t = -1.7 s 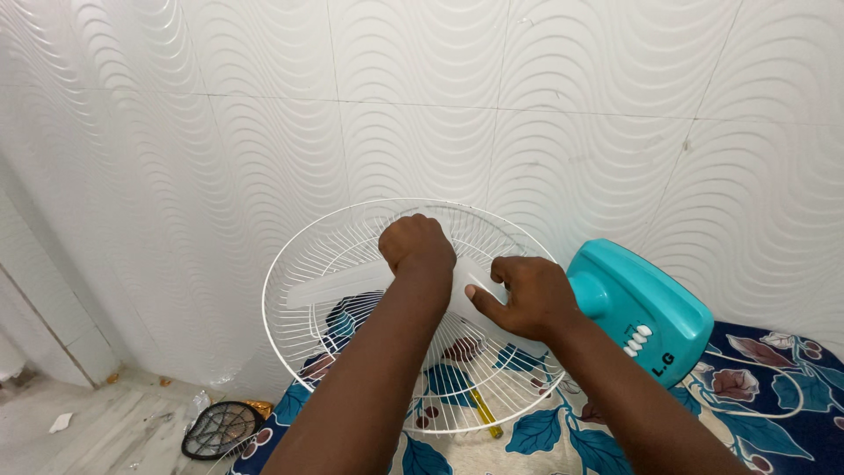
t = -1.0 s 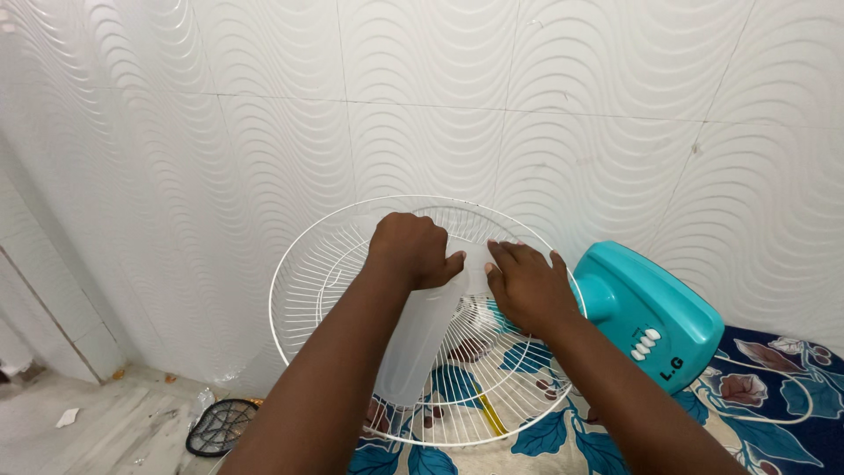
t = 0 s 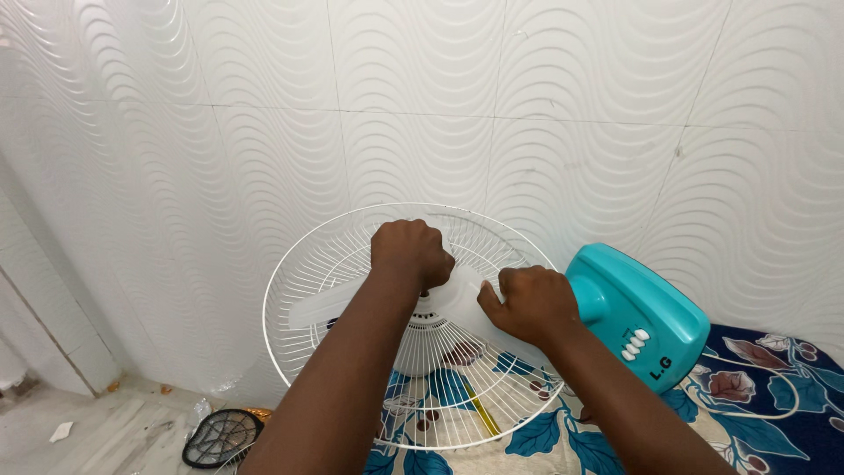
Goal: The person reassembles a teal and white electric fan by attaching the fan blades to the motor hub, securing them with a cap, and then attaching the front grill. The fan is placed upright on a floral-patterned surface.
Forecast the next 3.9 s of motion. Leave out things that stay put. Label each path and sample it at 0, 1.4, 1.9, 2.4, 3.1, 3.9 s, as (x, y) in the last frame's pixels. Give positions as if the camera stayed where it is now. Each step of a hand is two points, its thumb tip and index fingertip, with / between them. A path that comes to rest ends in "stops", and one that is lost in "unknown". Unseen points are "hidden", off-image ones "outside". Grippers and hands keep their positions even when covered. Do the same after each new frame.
left hand: (441, 260)/(420, 269) (432, 251)/(413, 262) (445, 263)/(407, 274) (442, 253)/(415, 265) (449, 262)/(410, 271) (438, 269)/(378, 242)
right hand: (484, 286)/(515, 303) (474, 304)/(497, 339) (491, 289)/(489, 290) (491, 287)/(499, 301) (490, 294)/(496, 298) (538, 354)/(550, 285)

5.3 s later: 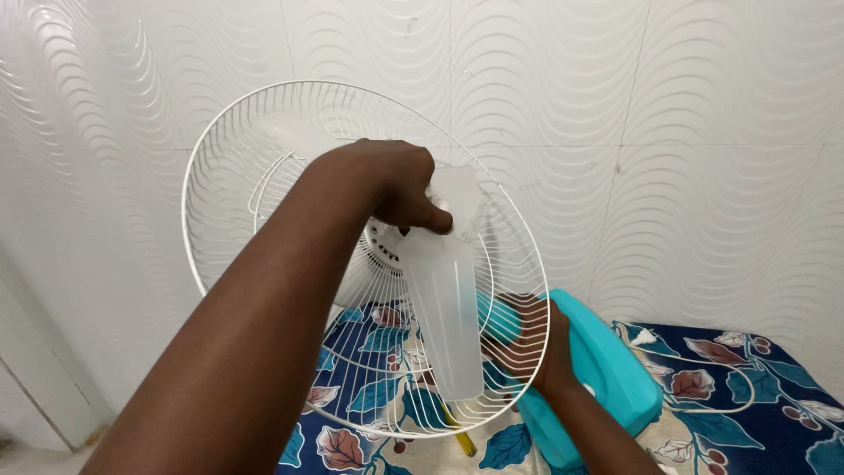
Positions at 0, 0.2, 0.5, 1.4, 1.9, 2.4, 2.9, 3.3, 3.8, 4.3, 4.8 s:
teal and white table fan: (409, 277) (419, 274) (439, 271) (474, 247) (457, 247) (476, 241) (512, 228) (524, 232) (566, 270) (559, 257) (544, 245)
translucent three-blade fan rotor: (438, 240) (446, 234) (471, 224) (503, 212) stops
white blade cap: (440, 207) hidden hidden hidden hidden hidden hidden hidden hidden hidden (493, 218)
left hand: (438, 232)/(402, 224) (452, 233)/(412, 222) (465, 208)/(428, 178) (527, 109)/(411, 118) (329, 195)/(321, 209) (333, 171)/(334, 186) (364, 191)/(357, 225) (494, 204)/(490, 223) (615, 235)/(627, 168) (568, 228)/(552, 180) (472, 293)/(426, 298)
right hand: (484, 341)/(503, 301) (484, 345)/(499, 311) (487, 346)/(502, 318) (495, 331)/(515, 303) (506, 331)/(521, 301) (508, 335)/(520, 307) (520, 325)/(535, 313) (517, 331)/(532, 307) (524, 344)/(550, 314) (520, 350)/(548, 310) (528, 361)/(549, 314)

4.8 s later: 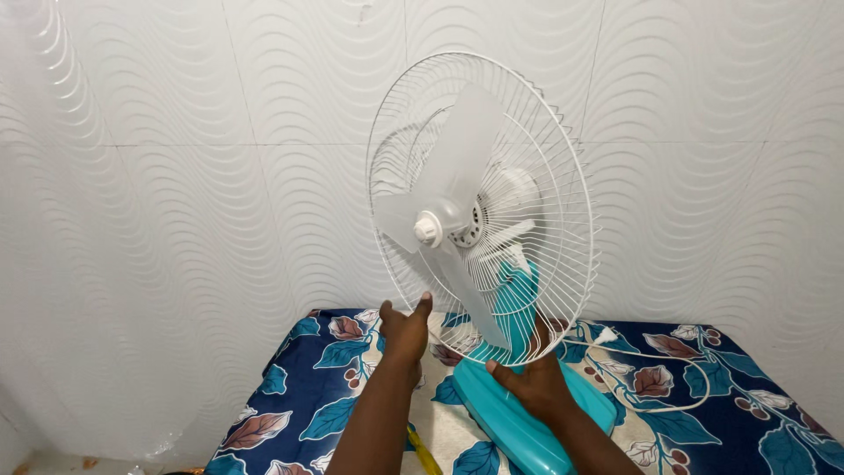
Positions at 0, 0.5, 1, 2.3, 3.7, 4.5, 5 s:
teal and white table fan: (501, 244) (504, 242) (503, 246) (490, 232) (525, 234) (481, 257) (482, 254)
left hand: (431, 298)/(385, 304) (430, 327)/(411, 307) (394, 297)/(400, 293) (339, 209)/(332, 211) (570, 278)/(561, 186) (468, 261)/(442, 216) (441, 266)/(415, 293)
right hand: (490, 365)/(509, 315) (482, 368)/(516, 316) (493, 353)/(513, 323) (455, 350)/(476, 322) (447, 339)/(467, 308) (565, 459)/(570, 428) (588, 409)/(576, 404)

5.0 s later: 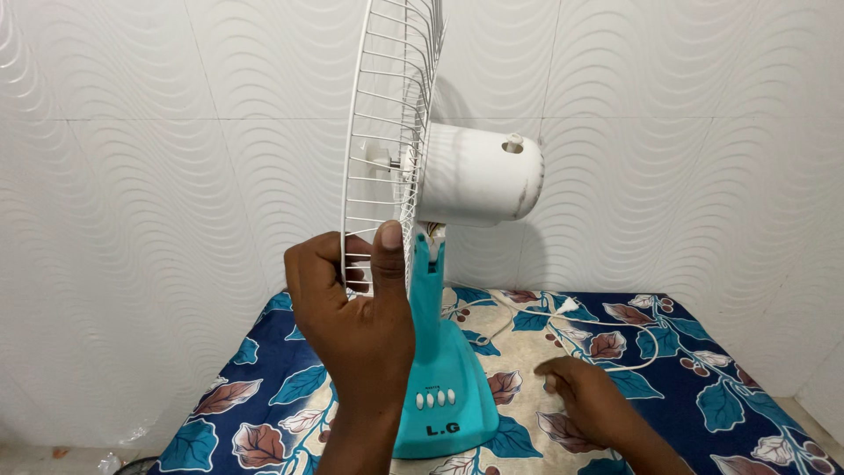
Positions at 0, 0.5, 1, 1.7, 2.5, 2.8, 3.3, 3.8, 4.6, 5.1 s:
teal and white table fan: (438, 222) (438, 219) (484, 203) (497, 211) stops
small white wing knob screw: hidden hidden hidden hidden hidden hidden (534, 339) (553, 310) (584, 259) (608, 250)
left hand: (397, 232)/(376, 260) (355, 246)/(371, 258) (315, 165)/(341, 185) (327, 165)/(347, 174) (497, 280)/(468, 200) (506, 283)/(477, 247) (496, 284)/(468, 259) (498, 317)/(468, 289) (507, 335)/(479, 290) (508, 330)/(480, 288)
right hand: (550, 378)/(539, 375) (411, 308)/(428, 256) (444, 288)/(484, 269) (459, 290)/(509, 271) (464, 310)/(511, 267) (476, 304)/(512, 260) (524, 322)/(523, 305) (537, 327)/(541, 301) (519, 281)/(530, 262) (522, 279)/(529, 259)

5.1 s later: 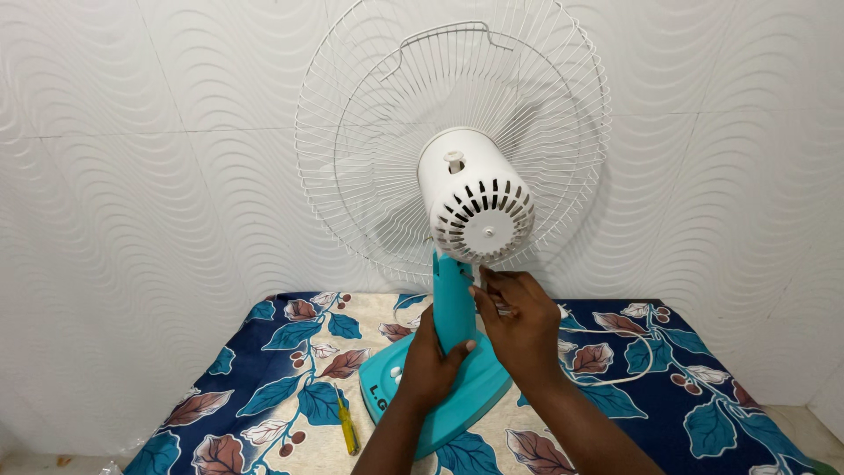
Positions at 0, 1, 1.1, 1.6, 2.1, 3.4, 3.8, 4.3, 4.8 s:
right hand: (476, 291)/(484, 270) (457, 291)/(468, 272) (461, 293)/(471, 272) (458, 286)/(478, 282) (472, 285)/(474, 276) (474, 265)/(471, 284) (484, 262)/(466, 294) (460, 289)/(490, 279) (479, 265)/(474, 302)

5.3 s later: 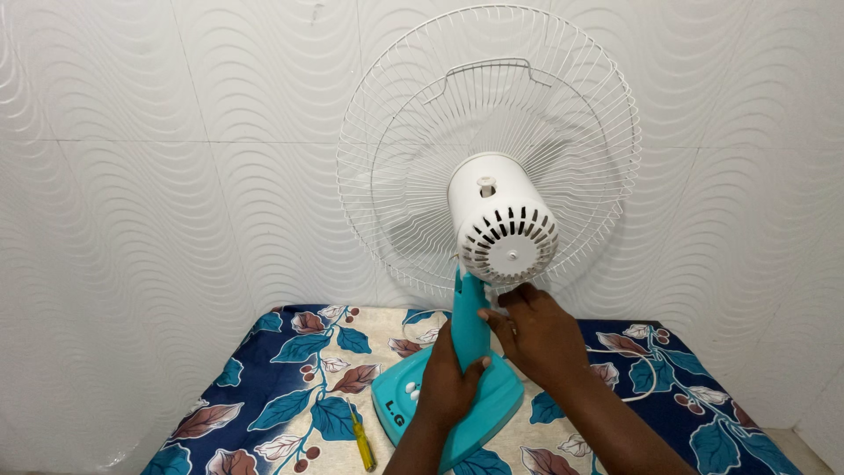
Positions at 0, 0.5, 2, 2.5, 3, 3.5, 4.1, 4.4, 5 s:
right hand: (484, 313)/(500, 294) (491, 294)/(493, 326) (495, 284)/(489, 304) (485, 294)/(493, 312) (473, 306)/(502, 314) (496, 290)/(494, 319) (477, 306)/(501, 319) (476, 317)/(502, 308) (482, 315)/(500, 305)

